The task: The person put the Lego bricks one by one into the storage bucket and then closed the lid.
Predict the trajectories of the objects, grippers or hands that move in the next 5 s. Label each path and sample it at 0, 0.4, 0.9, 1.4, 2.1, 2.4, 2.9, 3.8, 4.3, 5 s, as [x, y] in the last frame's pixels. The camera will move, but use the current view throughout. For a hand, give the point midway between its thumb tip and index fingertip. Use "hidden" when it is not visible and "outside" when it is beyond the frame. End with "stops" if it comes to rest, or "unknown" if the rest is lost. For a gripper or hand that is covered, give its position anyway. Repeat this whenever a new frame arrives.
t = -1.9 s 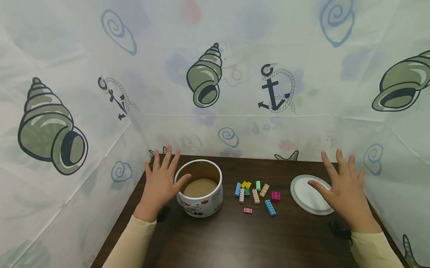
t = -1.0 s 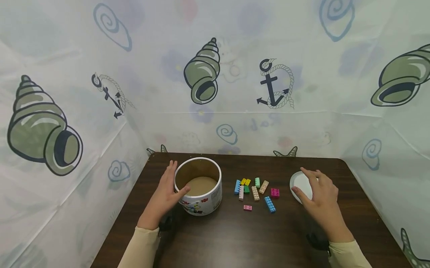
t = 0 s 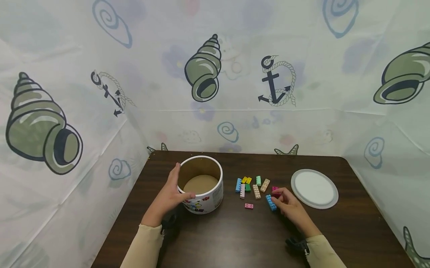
long blue Lego brick: [271, 203] [270, 202] [270, 201] [269, 198] [274, 191] [262, 173] [229, 155] [205, 157] [205, 187] [205, 187]
right hand: [266, 195] [264, 199] [263, 200] [265, 198] [270, 190] [259, 174] [228, 157] [203, 159] [203, 161] [206, 167]

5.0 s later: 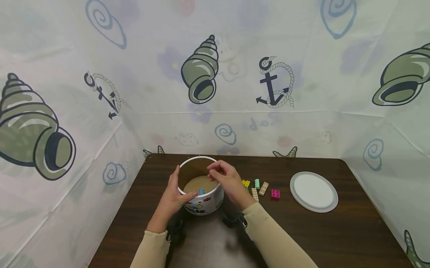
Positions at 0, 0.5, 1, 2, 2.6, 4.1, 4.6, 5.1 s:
magenta Lego brick: [275, 194] [275, 194] [275, 194] [275, 194] [276, 194] [275, 187] [263, 170] [234, 164]
right hand: [203, 171] [219, 182] [246, 188] [270, 189] [267, 193] [269, 186] [256, 170] [228, 163]

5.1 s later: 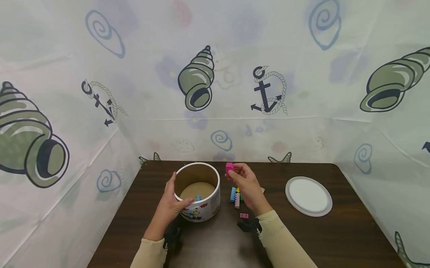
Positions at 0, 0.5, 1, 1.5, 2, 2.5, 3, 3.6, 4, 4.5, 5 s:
magenta Lego brick: [230, 168] [208, 163] [201, 162] [199, 163] [196, 198] stops
right hand: [224, 168] [204, 163] [196, 161] [194, 163] [198, 163] [203, 164] [224, 160] [251, 168] [257, 176] [261, 184] [256, 190]

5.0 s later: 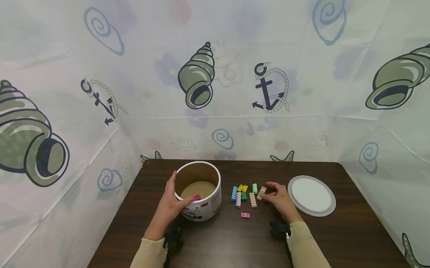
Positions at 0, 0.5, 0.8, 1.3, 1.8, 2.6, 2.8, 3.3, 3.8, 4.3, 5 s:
long beige Lego brick: [261, 193] [261, 193] [262, 193] [265, 188] [271, 184] [266, 184] [262, 179] [241, 163] [212, 166] [197, 170] [197, 174]
right hand: [257, 189] [254, 192] [254, 191] [258, 186] [265, 182] [262, 183] [260, 178] [239, 163] [211, 165] [197, 168] [196, 171]

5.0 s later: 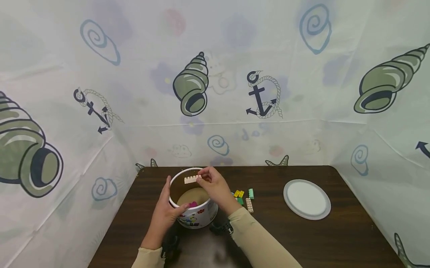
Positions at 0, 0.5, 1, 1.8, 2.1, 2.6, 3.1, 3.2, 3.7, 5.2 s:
light green Lego brick: [251, 194] [251, 194] [251, 194] [251, 194] [251, 194] [251, 194] [250, 194] [250, 195] [250, 197] [246, 182]
right hand: [192, 177] [190, 178] [205, 178] [245, 180] [253, 184] [248, 189] [244, 194] [244, 194] [243, 197] [241, 179]

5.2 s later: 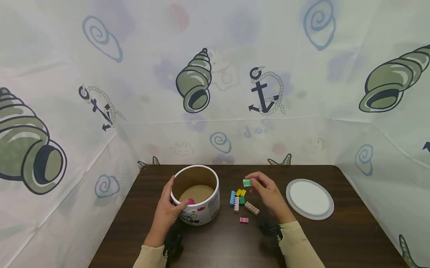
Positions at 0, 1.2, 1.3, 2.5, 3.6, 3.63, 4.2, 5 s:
light green Lego brick: [247, 182] [204, 169] [203, 169] [203, 190] stops
right hand: [242, 179] [203, 169] [202, 169] [198, 172] [236, 181] [238, 181] [252, 190] [247, 200]

